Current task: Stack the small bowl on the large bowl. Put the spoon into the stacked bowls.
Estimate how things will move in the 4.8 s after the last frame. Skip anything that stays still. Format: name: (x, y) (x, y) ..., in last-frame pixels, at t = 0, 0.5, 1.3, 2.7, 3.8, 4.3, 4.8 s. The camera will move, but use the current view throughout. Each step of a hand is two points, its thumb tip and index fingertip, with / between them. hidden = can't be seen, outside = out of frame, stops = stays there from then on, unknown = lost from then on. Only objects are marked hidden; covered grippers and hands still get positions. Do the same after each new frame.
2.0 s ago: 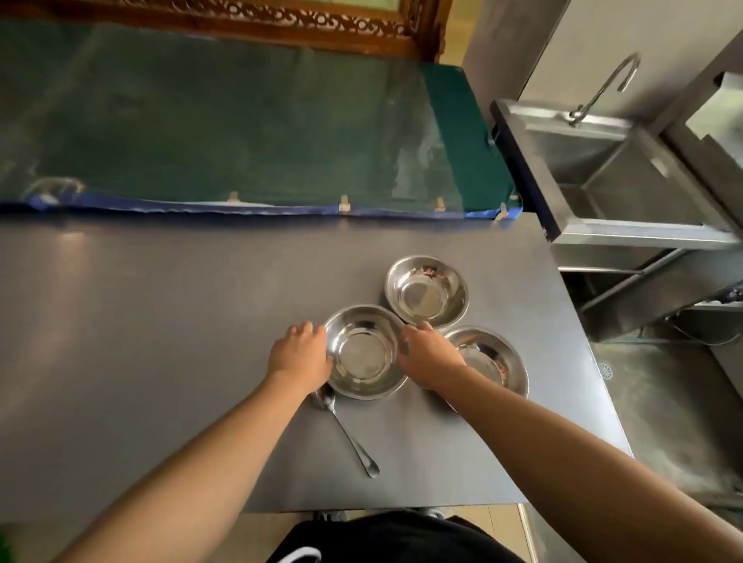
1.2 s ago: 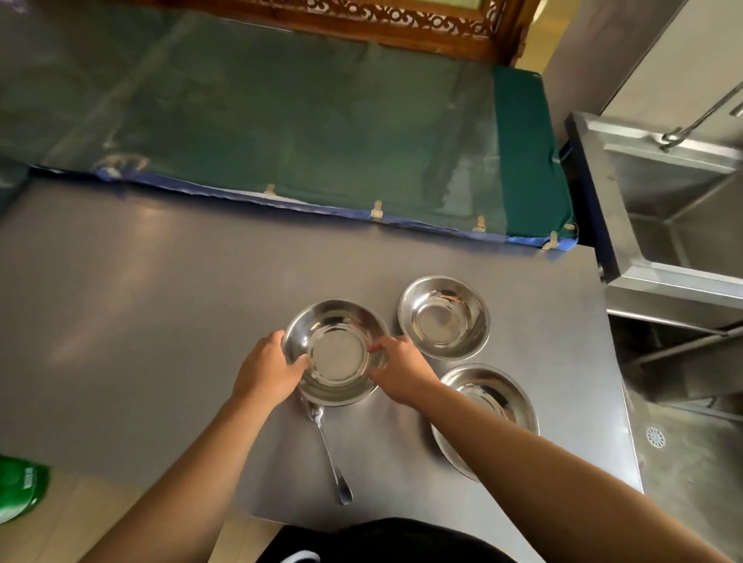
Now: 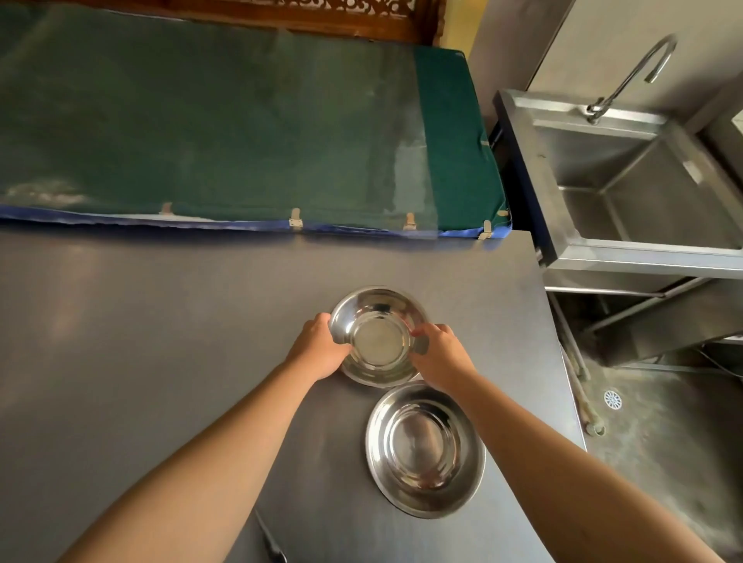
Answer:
small steel bowl: (378, 337) (378, 337) (372, 360) (363, 394) (355, 396) (350, 399) (344, 402)
large steel bowl: (425, 448) (425, 448) (417, 484) hidden hidden hidden hidden
metal spoon: (264, 529) (264, 529) (264, 529) (264, 529) (244, 509) (212, 450) (280, 385)
left hand: (350, 347)/(335, 325) (333, 352)/(330, 321) (326, 378)/(326, 341) (307, 412)/(314, 379) (240, 488)/(226, 492) (204, 463)/(201, 470) (270, 391)/(268, 396)
right hand: (416, 350)/(412, 332) (421, 375)/(431, 342) (459, 430)/(447, 422) (413, 379)/(411, 368) (394, 403)/(408, 395) (385, 425)/(400, 406) (382, 427)/(396, 409)

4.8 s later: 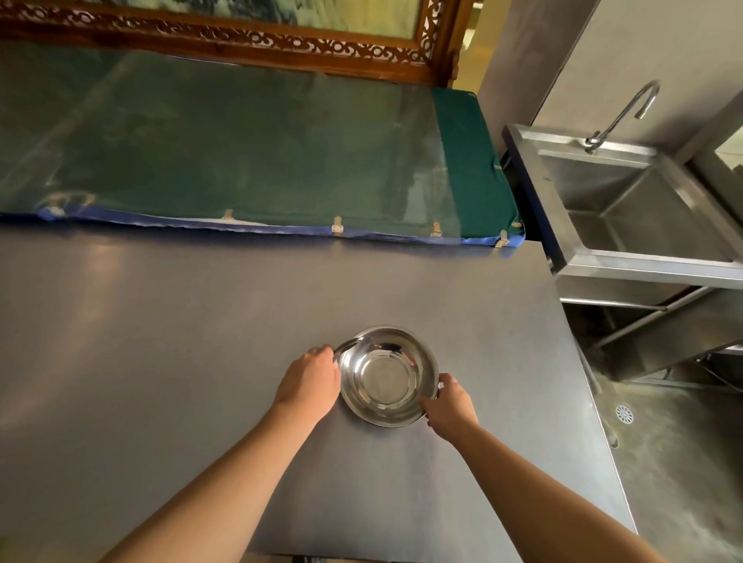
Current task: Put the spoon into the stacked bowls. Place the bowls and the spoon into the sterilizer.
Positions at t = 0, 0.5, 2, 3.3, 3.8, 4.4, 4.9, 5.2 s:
small steel bowl: (387, 376) (393, 378) (387, 375) outside outside hidden hidden hidden
metal spoon: (339, 352) (383, 359) hidden hidden hidden hidden hidden hidden
left hand: (330, 357)/(326, 363) (376, 360)/(366, 371) (338, 367)/(342, 346) (655, 378)/(686, 353) outside unknown
right hand: (422, 396)/(431, 384) (422, 397)/(432, 383) (433, 391)/(436, 367) outside unknown

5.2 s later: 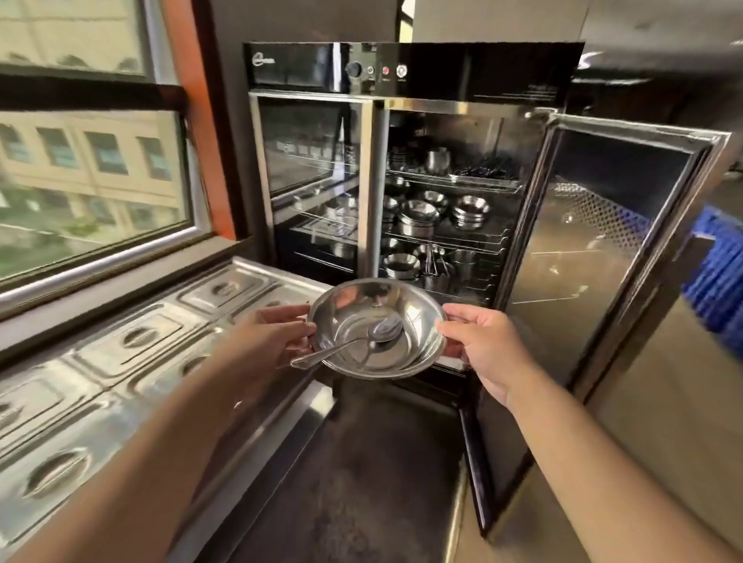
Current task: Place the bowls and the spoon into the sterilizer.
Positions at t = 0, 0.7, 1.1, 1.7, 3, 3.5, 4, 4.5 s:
small steel bowl: (377, 327) (439, 241) (442, 225) (451, 215) (481, 234) stops
metal spoon: (348, 342) (348, 342) (348, 342) (348, 342) (348, 342) (471, 238) (463, 242) (462, 232)
left hand: (313, 334)/(323, 315) (403, 239)/(404, 232) (413, 222)/(415, 216) (428, 215)/(430, 211) (461, 236)/(467, 232) (456, 231)/(459, 230) (436, 249)/(437, 241) (436, 255)/(437, 237)
right hand: (437, 328)/(436, 309) (476, 243)/(479, 235) (472, 231)/(470, 222) (473, 222)/(466, 208) (500, 238)/(500, 235) (488, 234)/(493, 230) (470, 239)/(466, 242) (474, 235)/(466, 233)

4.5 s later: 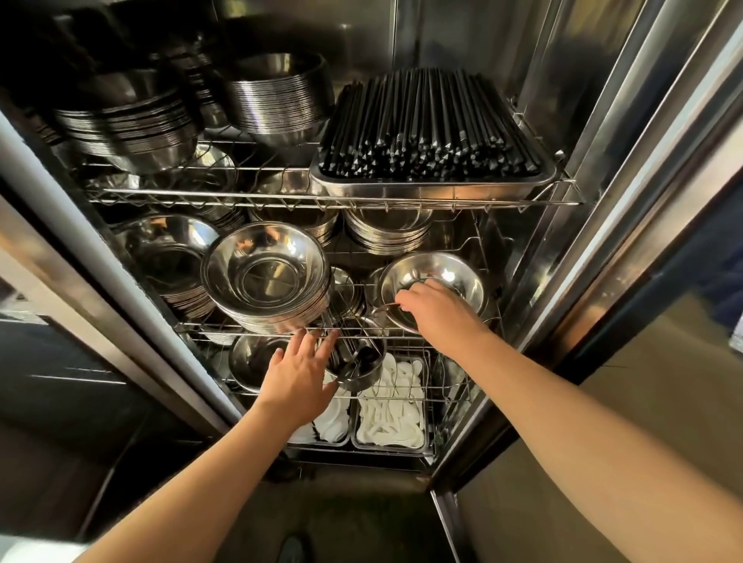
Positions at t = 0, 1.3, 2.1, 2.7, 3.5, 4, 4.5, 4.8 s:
small steel bowl: (432, 290) (432, 290) (432, 290) (432, 290) (420, 290) (388, 294) stops
left hand: (339, 378)/(330, 322) (334, 383)/(331, 324) (336, 385)/(331, 324) (356, 360)/(343, 329) (406, 328)/(381, 299) (373, 333)/(357, 309) (353, 351)/(343, 325) (372, 377)/(357, 365)
right hand: (418, 309)/(399, 306) (377, 380)/(361, 375) (389, 382)/(367, 372) (415, 355)/(416, 353) (420, 333)/(446, 301) (390, 335)/(413, 304) (402, 339)/(412, 316) (427, 369)/(443, 377)

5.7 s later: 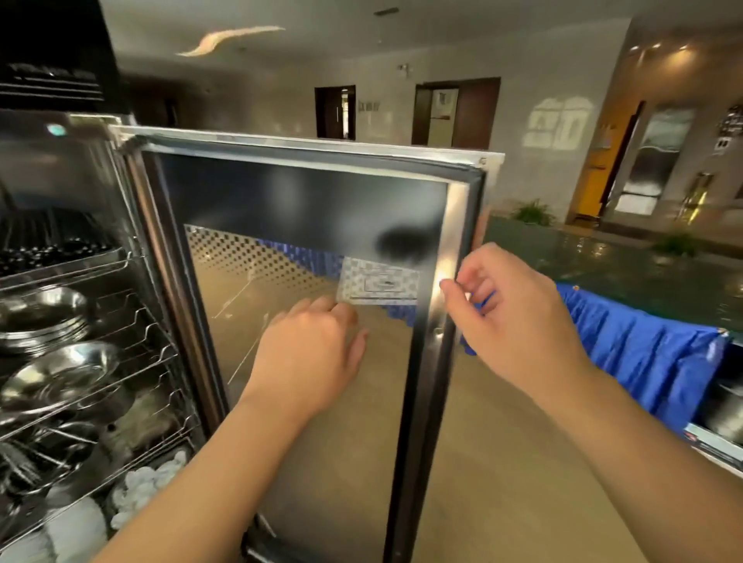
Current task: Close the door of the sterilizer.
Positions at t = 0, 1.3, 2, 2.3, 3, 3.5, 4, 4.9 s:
sterilizer glass door with long handle: (319, 348) (294, 491) outside outside outside outside outside outside
left hand: (365, 331)/(347, 328) (307, 477)/(226, 526) outside outside outside outside outside outside
right hand: (445, 285)/(463, 283) (332, 430)/(274, 376) outside outside outside outside outside outside

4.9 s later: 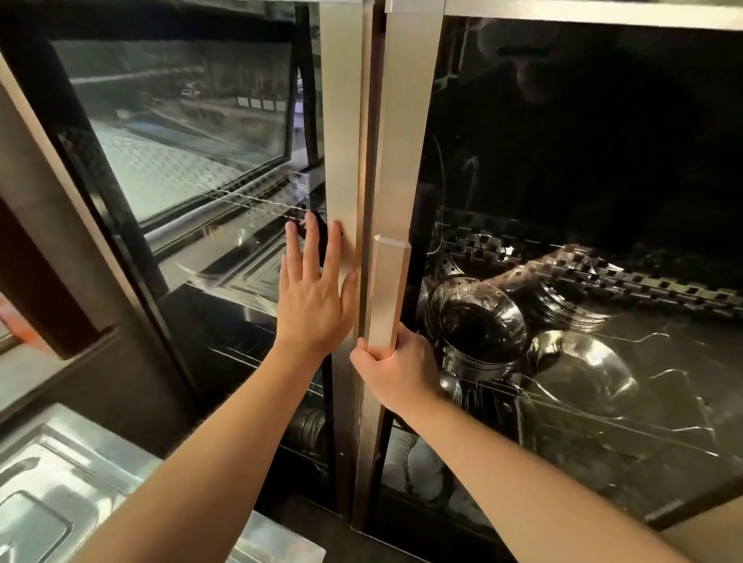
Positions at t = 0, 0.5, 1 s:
right hand: (358, 345)/(370, 357) (365, 334)/(370, 340) (360, 338)/(367, 342)

